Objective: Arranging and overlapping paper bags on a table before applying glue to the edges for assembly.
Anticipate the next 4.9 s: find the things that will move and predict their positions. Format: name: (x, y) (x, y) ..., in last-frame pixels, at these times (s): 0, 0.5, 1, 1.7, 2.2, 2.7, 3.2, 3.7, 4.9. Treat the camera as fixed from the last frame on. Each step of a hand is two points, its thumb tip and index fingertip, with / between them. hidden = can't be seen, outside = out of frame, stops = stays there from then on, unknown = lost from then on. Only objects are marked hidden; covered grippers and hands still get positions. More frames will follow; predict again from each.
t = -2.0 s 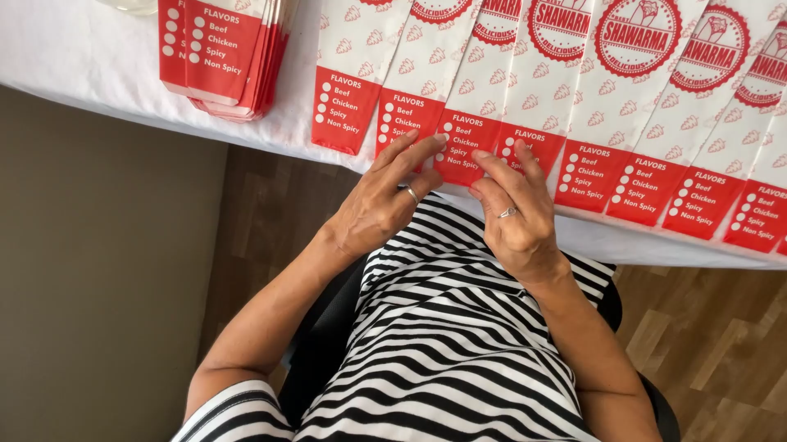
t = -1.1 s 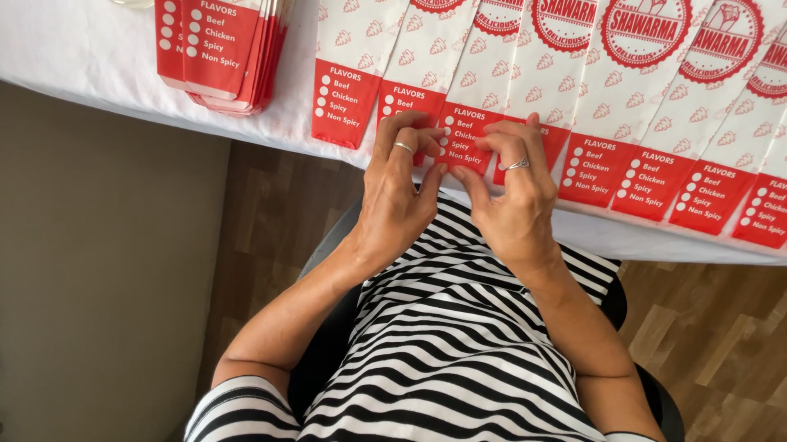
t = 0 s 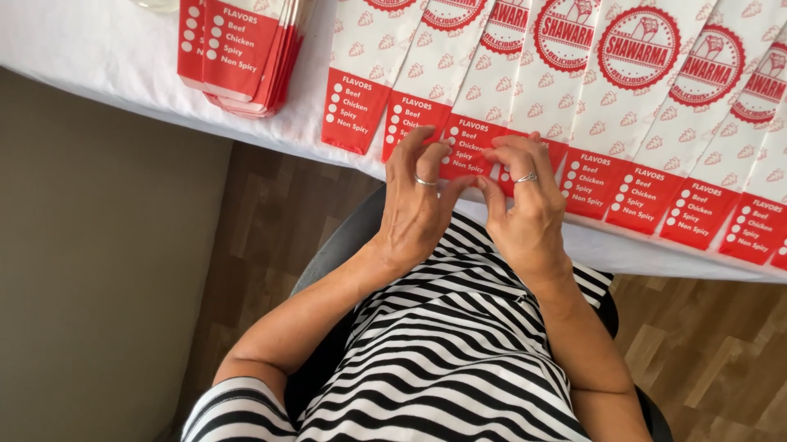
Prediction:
left hand: (461, 171)/(449, 148) (392, 169)/(393, 148) (376, 164)/(384, 158) (381, 148)/(371, 154) (373, 148)/(374, 139) (377, 144)/(375, 132) (392, 149)/(374, 126) (310, 150)/(311, 131) (320, 132)/(301, 127)
right hand: (474, 172)/(489, 158) (458, 172)/(446, 152) (409, 175)/(411, 167) (411, 157)/(426, 170) (415, 157)/(422, 151) (412, 153)/(421, 148) (417, 161)/(420, 144) (376, 152)/(369, 143) (345, 143)/(360, 145)

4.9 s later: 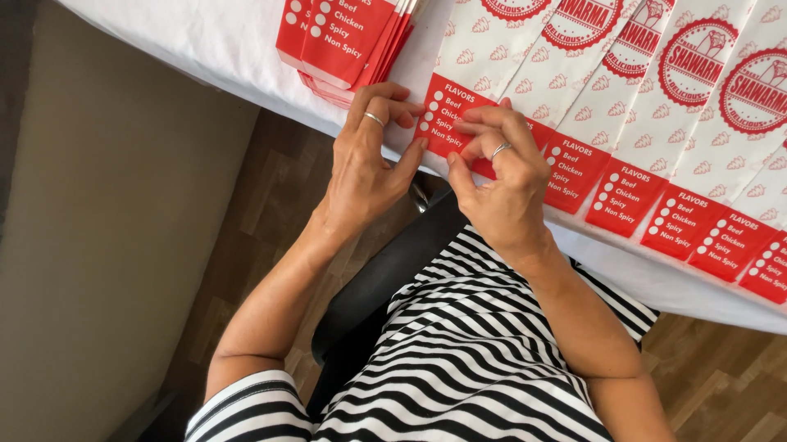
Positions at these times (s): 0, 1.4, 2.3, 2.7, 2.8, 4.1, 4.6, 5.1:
red and white shawarma paper bag: (482, 52) (482, 52) (482, 52) (509, 26) outside outside stops
red and white shawarma paper bag: (574, 85) (574, 85) (574, 85) (588, 69) (603, 39) (582, 15) stops
left hand: (427, 134)/(411, 126) (419, 117)/(407, 106) (407, 126)/(409, 114) (456, 168)/(455, 138) (463, 155)/(458, 116) (421, 149)/(411, 152) (417, 150)/(414, 150) (431, 166)/(449, 159)
right hand: (447, 147)/(464, 152) (455, 150)/(459, 128) (464, 154)/(463, 137) (468, 206)/(467, 185) (462, 194)/(474, 163) (505, 187)/(523, 192) (526, 186)/(513, 192) (499, 192)/(502, 185)

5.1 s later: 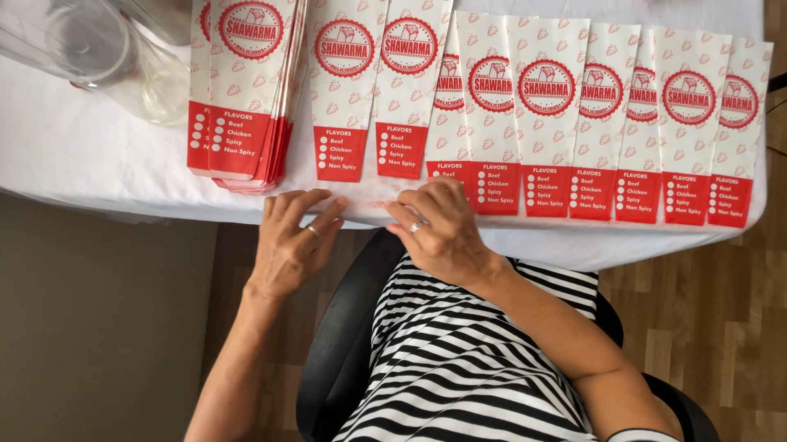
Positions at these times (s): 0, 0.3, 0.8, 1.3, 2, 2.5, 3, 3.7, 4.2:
bunch of red and white shawarma paper bags: (575, 120) (575, 120) (575, 120) (575, 120) (575, 120) (575, 120) (577, 118) (508, 114) (500, 125)
red and white shawarma paper bag: (343, 86) (343, 86) (343, 86) (343, 86) (343, 86) (343, 86) (347, 71) hidden hidden
left hand: (334, 215)/(343, 203) (340, 204)/(336, 208) (337, 206)/(323, 209) (303, 210)/(317, 211) (295, 204)/(287, 208) (288, 202)/(299, 198) (360, 107)/(350, 64) (467, 122)/(435, 76) (505, 87)/(452, 61)
right hand: (390, 214)/(389, 208) (386, 205)/(393, 210) (389, 210)/(411, 218) (426, 211)/(423, 218) (433, 208)/(438, 216) (473, 215)/(457, 215) (739, 130)/(786, 109) (560, 147)/(602, 107) (537, 116)/(568, 103)

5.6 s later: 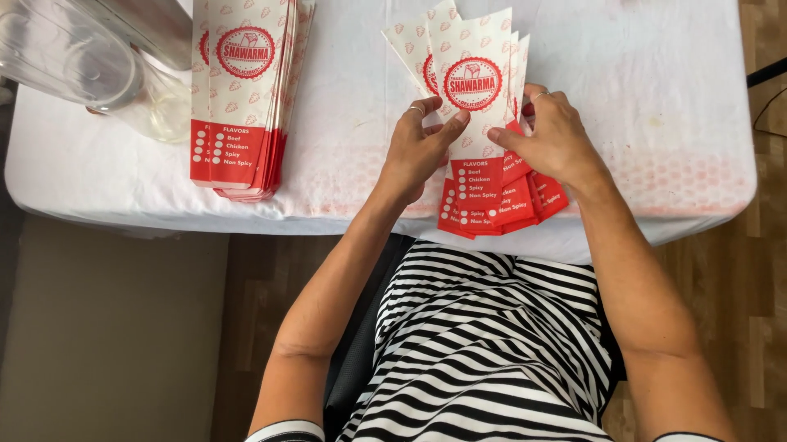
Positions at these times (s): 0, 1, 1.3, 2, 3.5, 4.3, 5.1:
bunch of red and white shawarma paper bags: (477, 125) (488, 83) (445, 91) (430, 97) (532, 104) (534, 117) (549, 113)
left hand: (475, 113)/(444, 111) (452, 88)/(429, 82) (433, 89)/(409, 86) (413, 94)/(399, 74) (460, 121)/(434, 82) (468, 110)/(448, 73) (465, 108)/(443, 75)
right hand: (494, 136)/(523, 94) (502, 107)/(550, 79) (497, 92)/(496, 83) (492, 201)/(544, 79) (642, 126)/(647, 114) (647, 149)/(650, 132) (616, 133)/(674, 96)

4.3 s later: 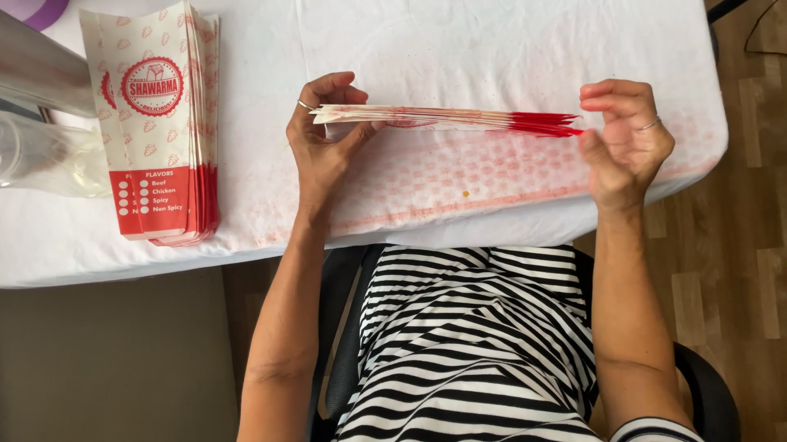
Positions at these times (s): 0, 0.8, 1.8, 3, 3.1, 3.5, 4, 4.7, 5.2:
bunch of red and white shawarma paper bags: (449, 119) (473, 106) (464, 109) (456, 111) stops
left hand: (383, 118)/(353, 81) (383, 114)/(352, 82) (388, 118)/(359, 84) (393, 121)/(366, 89) stops
right hand: (585, 130)/(589, 108) (558, 110)/(614, 61) (601, 114)/(610, 91) (583, 110)/(589, 106) (582, 108)/(591, 99) (584, 89)/(590, 85) (573, 110)/(572, 101) (570, 109)/(578, 102) (576, 122)/(589, 97)

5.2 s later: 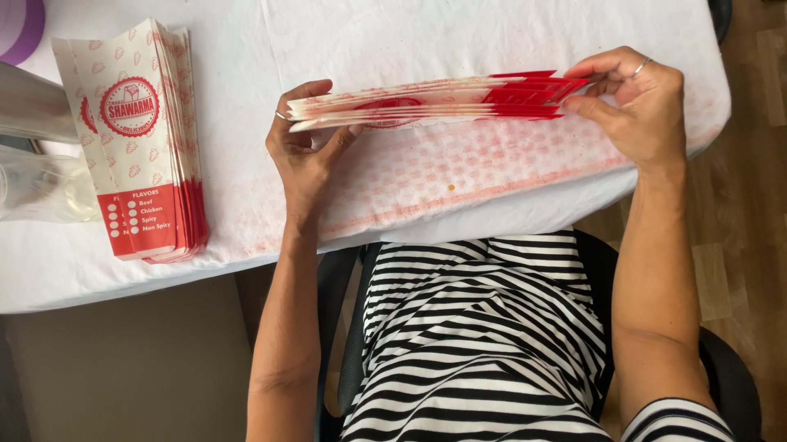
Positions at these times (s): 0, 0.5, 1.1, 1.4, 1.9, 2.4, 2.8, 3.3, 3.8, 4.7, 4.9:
bunch of red and white shawarma paper bags: (428, 101) (428, 101) (427, 100) (428, 100) (426, 97) (426, 97) (426, 93) (443, 143) (388, 312) (440, 332) (473, 284)
left hand: (361, 120)/(332, 91) (359, 119)/(332, 88) (360, 119)/(334, 89) (361, 118)/(335, 89) (362, 116)/(336, 90) (360, 116)/(334, 89) (362, 114)/(334, 86) (355, 151)/(324, 101) (600, 439)/(583, 403) (468, 292)/(473, 273) (503, 239)/(514, 221)
right hand: (561, 101)/(572, 73) (571, 75)/(568, 71) (565, 85)/(567, 81) (555, 99)/(556, 96) (557, 111)/(561, 106) (566, 97)/(566, 87) (526, 118)/(583, 43) (574, 123)/(614, 84) (607, 354)/(673, 325) (677, 238)/(646, 216) (523, 226)/(532, 196)

